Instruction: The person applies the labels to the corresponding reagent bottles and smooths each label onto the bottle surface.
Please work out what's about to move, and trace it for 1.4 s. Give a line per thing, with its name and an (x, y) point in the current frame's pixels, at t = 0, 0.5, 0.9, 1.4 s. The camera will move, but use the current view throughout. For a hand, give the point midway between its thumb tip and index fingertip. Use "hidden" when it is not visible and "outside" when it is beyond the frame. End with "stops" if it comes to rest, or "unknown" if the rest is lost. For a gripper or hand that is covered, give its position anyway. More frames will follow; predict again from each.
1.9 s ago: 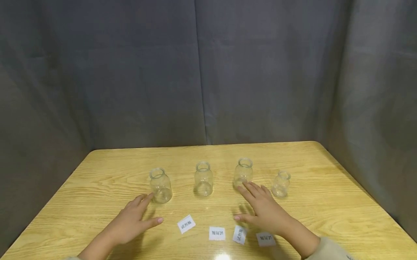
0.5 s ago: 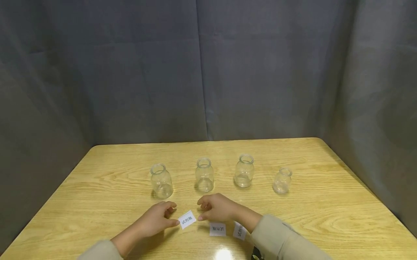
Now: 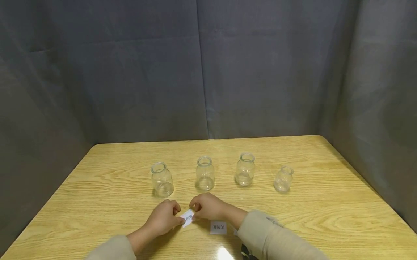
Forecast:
white printed label: (188, 218) (188, 219) (189, 219) (196, 206)
left hand: (185, 213) (187, 215) (188, 211) (193, 198)
right hand: (193, 209) (194, 212) (195, 209) (200, 196)

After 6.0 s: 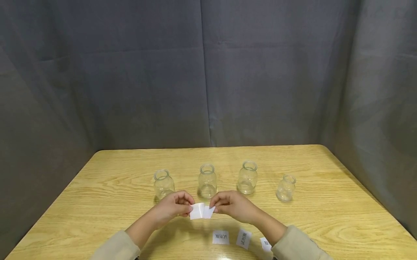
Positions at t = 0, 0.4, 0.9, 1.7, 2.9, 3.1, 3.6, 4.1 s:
white printed label: (209, 212) (210, 208) (204, 213) (192, 209) (178, 203) (176, 203) (171, 202) (169, 201)
blank white label backing paper: (197, 211) (188, 221) (180, 235) stops
left hand: (196, 202) (186, 211) (184, 217) (190, 203) (176, 199) (174, 199) (169, 198) (167, 196)
right hand: (212, 205) (214, 202) (206, 205) (197, 200) (186, 196) (184, 195) (180, 195) (177, 193)

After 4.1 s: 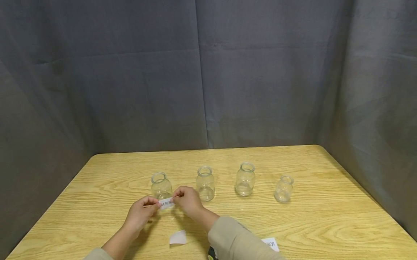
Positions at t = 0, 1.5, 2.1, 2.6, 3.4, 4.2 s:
left hand: (165, 199) (161, 197) (160, 194) (161, 192) (160, 192) (156, 193)
right hand: (175, 195) (172, 193) (172, 187) (171, 188) (171, 190) (174, 194)

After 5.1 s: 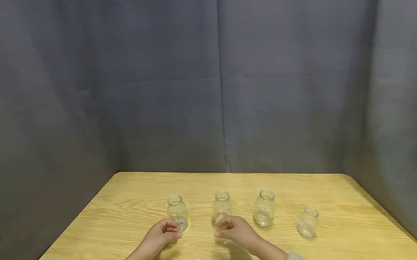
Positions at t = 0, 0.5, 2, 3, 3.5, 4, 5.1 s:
white printed label: hidden hidden outside (234, 253) (235, 235) (235, 227) (236, 233)
left hand: (182, 225) (203, 236) (227, 258) (229, 243) (227, 225) stops
right hand: (215, 224) (225, 237) outside (237, 245) (235, 226) stops

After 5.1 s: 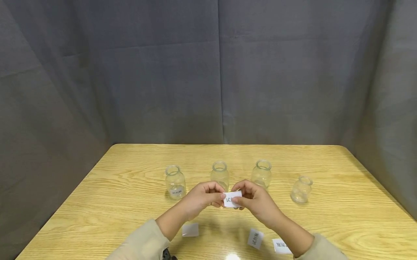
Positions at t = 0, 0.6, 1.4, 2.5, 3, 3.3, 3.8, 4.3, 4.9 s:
white printed label: (233, 199) (234, 205) (234, 207) (233, 202) (232, 204) (233, 206) (235, 209) (236, 212) (235, 217)
blank white label backing paper: hidden hidden hidden hidden hidden hidden (230, 210) (227, 212) (222, 213)
left hand: (226, 192) (225, 198) (227, 201) (226, 195) (231, 199) (232, 201) (230, 202) (225, 204) (219, 205)
right hand: (231, 192) (232, 195) (234, 198) (239, 197) (231, 203) (232, 205) (234, 203) (235, 206) (237, 212)

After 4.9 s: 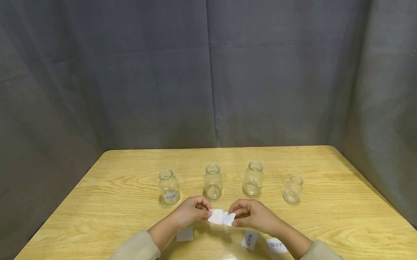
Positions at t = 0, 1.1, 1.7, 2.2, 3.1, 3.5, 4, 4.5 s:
white printed label: (229, 219) (224, 211) (220, 209) (219, 199) (215, 193) (215, 192) stops
blank white label backing paper: (216, 216) (216, 238) stops
left hand: (212, 208) (214, 209) (218, 200) (214, 193) (210, 188) stops
right hand: (230, 213) (226, 204) (221, 202) (222, 193) (221, 188) (220, 186) stops

